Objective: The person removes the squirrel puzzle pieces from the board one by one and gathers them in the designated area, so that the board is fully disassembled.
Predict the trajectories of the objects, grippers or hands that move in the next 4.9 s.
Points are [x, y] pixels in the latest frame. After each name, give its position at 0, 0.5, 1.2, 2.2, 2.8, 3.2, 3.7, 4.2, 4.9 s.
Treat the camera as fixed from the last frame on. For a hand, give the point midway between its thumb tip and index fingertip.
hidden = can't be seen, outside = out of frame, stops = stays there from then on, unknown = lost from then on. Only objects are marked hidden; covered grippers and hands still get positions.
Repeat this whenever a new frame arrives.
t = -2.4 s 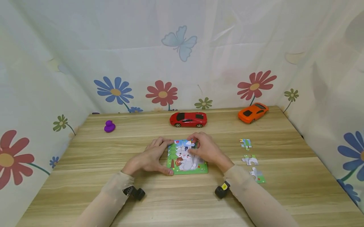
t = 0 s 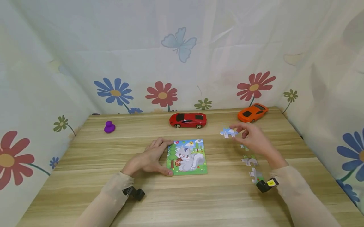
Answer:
blue sky puzzle piece: [229, 132] [229, 142] stops
right hand: [226, 133] [225, 142] [224, 143] [224, 139] [210, 129] [195, 130] [185, 140] [183, 148] [184, 153]

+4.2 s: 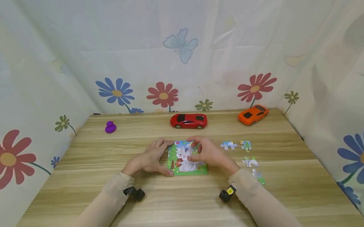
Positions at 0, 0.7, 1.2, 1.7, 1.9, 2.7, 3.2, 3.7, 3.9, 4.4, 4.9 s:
squirrel face puzzle piece: [187, 155] [187, 155] [187, 155] [187, 155] [186, 155] [186, 154] [186, 156] [186, 155] [186, 154] [189, 150] [198, 139]
right hand: [184, 149] [184, 153] [184, 155] [183, 154] [183, 153] [182, 154] [181, 158] [183, 152] [184, 153] [186, 148] [196, 137]

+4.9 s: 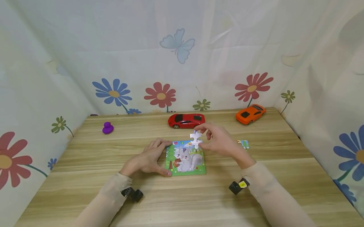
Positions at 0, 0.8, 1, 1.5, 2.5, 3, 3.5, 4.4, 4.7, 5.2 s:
squirrel face puzzle piece: [196, 139] [224, 131] [227, 136] [229, 151] [230, 159] stops
right hand: [193, 137] [221, 129] [223, 133] [225, 149] [226, 156] [226, 155] [216, 145] [191, 144] [189, 148] [183, 156]

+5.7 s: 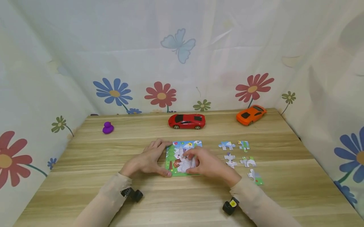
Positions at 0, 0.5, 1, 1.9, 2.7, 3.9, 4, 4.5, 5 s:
squirrel body puzzle piece: [185, 166] [185, 166] [185, 166] [184, 166] [185, 166] [192, 152] [196, 149] [221, 137] [233, 146]
right hand: [181, 162] [181, 165] [180, 166] [179, 166] [180, 164] [188, 153] [191, 149] [215, 137] [229, 146]

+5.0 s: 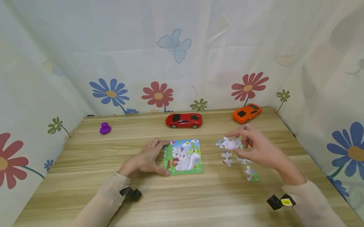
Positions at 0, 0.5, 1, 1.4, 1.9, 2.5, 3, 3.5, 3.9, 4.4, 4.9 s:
squirrel body puzzle piece: [230, 144] [232, 164] [232, 176] stops
right hand: [225, 144] [227, 164] [226, 174] [226, 175] [227, 173] [224, 158] [209, 143] [191, 136] [180, 139] [173, 144] [171, 148]

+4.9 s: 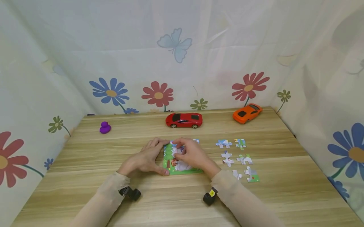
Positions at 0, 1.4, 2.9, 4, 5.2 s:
green treetop puzzle piece: [171, 148] [172, 148] [212, 130] [209, 143] [209, 146]
right hand: [170, 148] [172, 146] [208, 130] [205, 141] [205, 142]

